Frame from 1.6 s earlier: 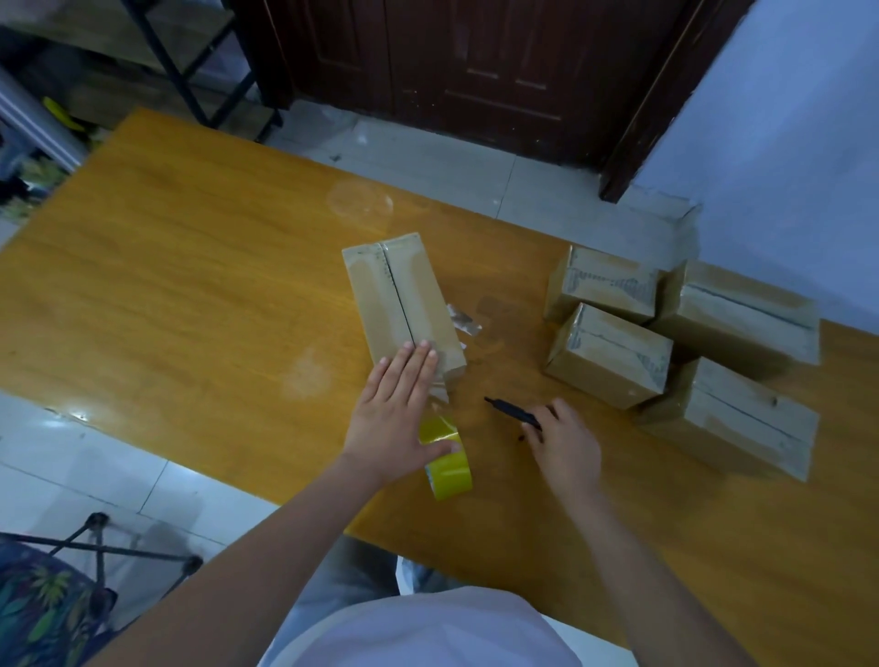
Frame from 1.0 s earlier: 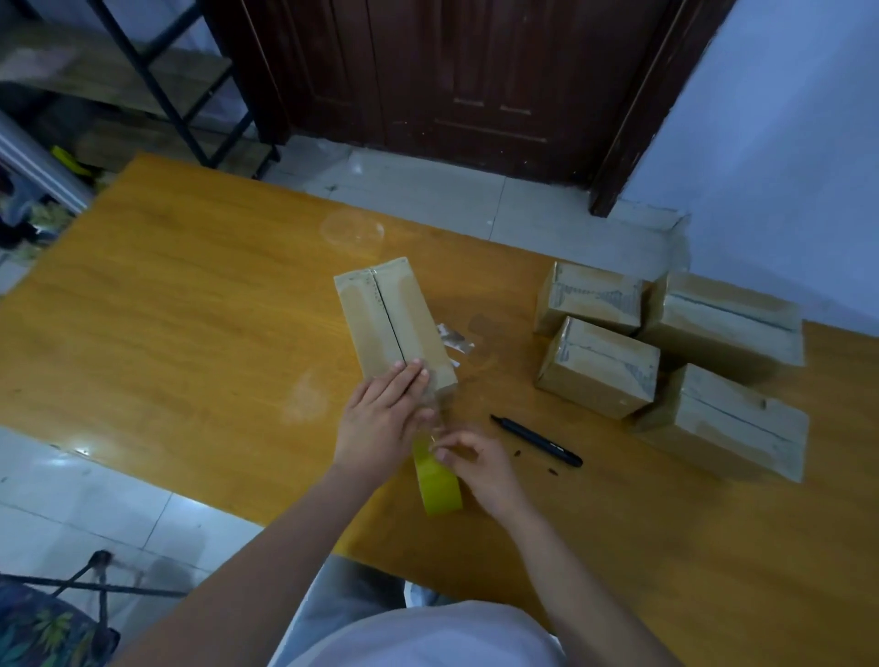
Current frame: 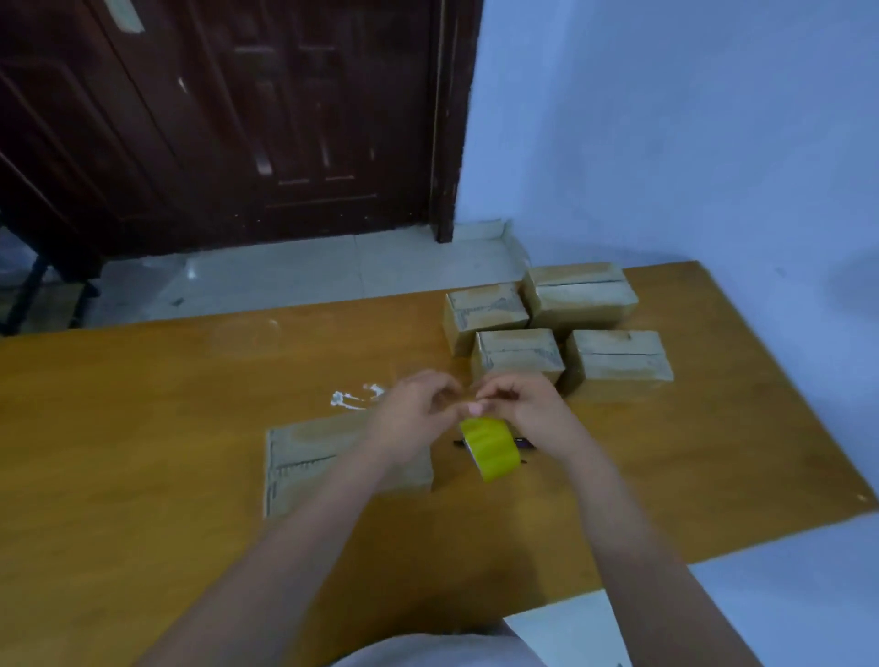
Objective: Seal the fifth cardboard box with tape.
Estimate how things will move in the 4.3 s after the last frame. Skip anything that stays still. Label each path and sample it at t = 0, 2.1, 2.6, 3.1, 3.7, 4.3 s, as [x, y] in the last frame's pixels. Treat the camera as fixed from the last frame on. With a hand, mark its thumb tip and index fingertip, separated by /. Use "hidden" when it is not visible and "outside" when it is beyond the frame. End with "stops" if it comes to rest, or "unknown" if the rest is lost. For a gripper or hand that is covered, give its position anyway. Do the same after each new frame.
long cardboard box: [343, 468] hidden [327, 431] [330, 426] stops
yellow tape roll: [490, 447] [435, 521] [407, 493] [400, 523] [401, 509] [401, 503]
black utility knife: [500, 444] [500, 444] [500, 444] [500, 444] [503, 451] [436, 473]
right hand: [469, 407]/[470, 406] [429, 465]/[442, 505] [409, 442]/[412, 480] [398, 485]/[407, 517] [505, 453]/[512, 448] [448, 476]/[448, 464]

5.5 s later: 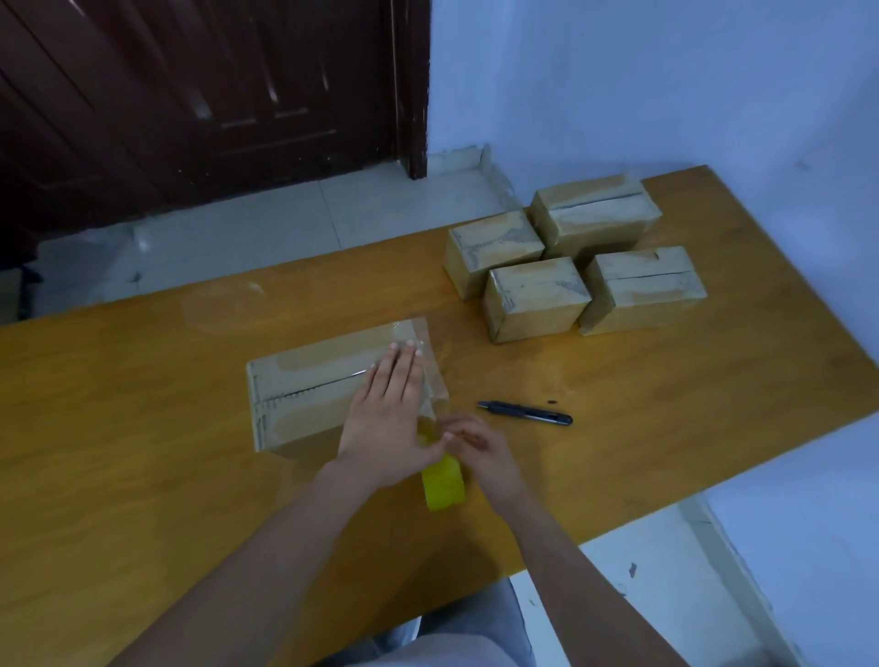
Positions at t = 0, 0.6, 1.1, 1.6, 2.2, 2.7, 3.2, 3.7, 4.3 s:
long cardboard box: [346, 388] [338, 389] [341, 387] [342, 381] [338, 405] [310, 394] [321, 413] [298, 414] [290, 415]
yellow tape roll: [441, 473] [475, 461] [493, 446] [497, 437] [492, 405] [484, 390] [452, 383] [463, 404] [382, 333]
left hand: [457, 432]/[416, 344] [436, 431]/[416, 357] [422, 327]/[419, 327] [437, 323]/[423, 336] [432, 398]/[418, 406] [396, 433]/[421, 412] [357, 405]/[259, 391] [414, 369]/[395, 333] [343, 272]/[344, 291]
right hand: [440, 433]/[434, 439] [481, 435]/[476, 434] [484, 413]/[486, 418] [487, 409]/[488, 408] [487, 380]/[484, 379] [481, 363]/[477, 364] [452, 356]/[445, 356] [436, 358]/[435, 370] [371, 351]/[369, 361]

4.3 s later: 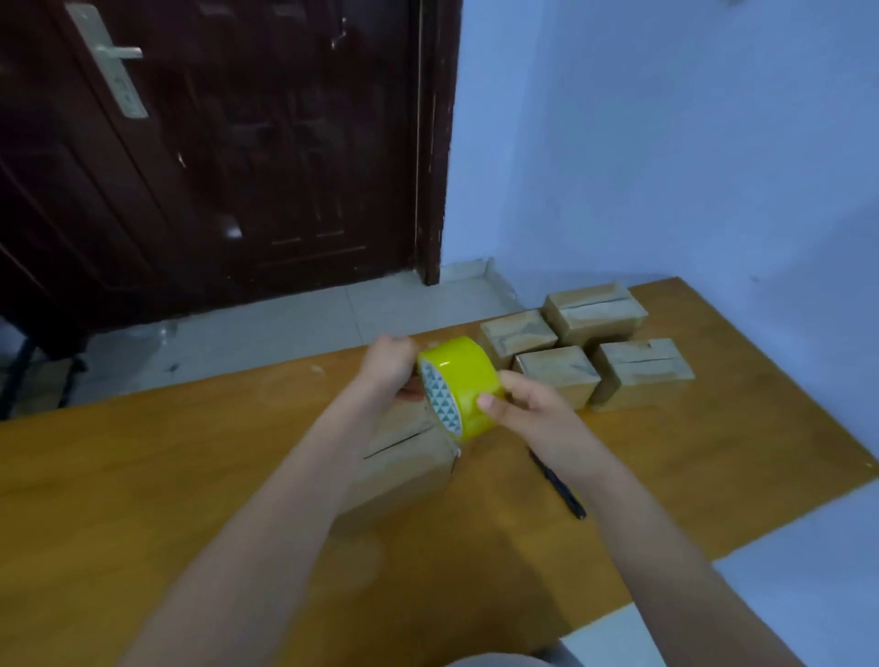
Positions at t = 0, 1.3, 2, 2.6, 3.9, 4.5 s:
long cardboard box: [378, 461] [384, 460] [362, 437] stops
yellow tape roll: [461, 389] [465, 491] [443, 491] [447, 523] stops
black utility knife: [556, 483] [556, 483] [556, 483] [556, 483] [525, 477] [543, 477]
left hand: [422, 350]/[425, 362] [425, 382]/[418, 398] [428, 420]/[423, 420] [450, 497]/[421, 420] [456, 490]/[425, 406] [445, 452]/[423, 416]
right hand: [473, 392]/[462, 404] [454, 457]/[463, 484] [433, 493]/[431, 492] [449, 497]/[442, 528] [527, 483]/[520, 463] [445, 496]/[437, 492]

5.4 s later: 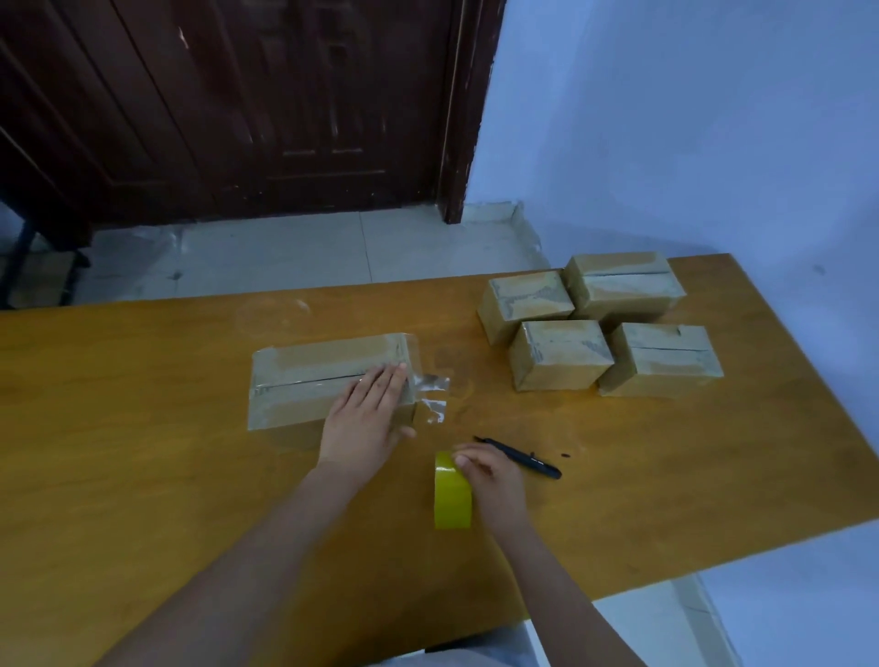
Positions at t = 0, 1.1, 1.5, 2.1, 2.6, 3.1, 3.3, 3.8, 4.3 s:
long cardboard box: [331, 385] [331, 390] [330, 386] [331, 389] [331, 388] [334, 392] [337, 390] [439, 391] [500, 391]
yellow tape roll: [452, 490] [461, 473] [461, 470] [460, 472] [470, 479] [540, 486] [553, 482] [563, 476] [563, 476]
left hand: [412, 430]/[394, 370] [432, 346]/[415, 352] [434, 340]/[424, 347] [414, 409]/[414, 393] [413, 370]/[425, 369] [241, 369]/[224, 361] [259, 379]/[228, 379] [393, 393]/[364, 371] [465, 373]/[419, 374]
right hand: [454, 458]/[447, 454] [462, 437]/[456, 438] [466, 434]/[458, 434] [469, 434]/[462, 437] [477, 434]/[476, 448] [499, 461]/[494, 459] [522, 451]/[529, 415] [502, 384]/[508, 371] [566, 378]/[567, 354]

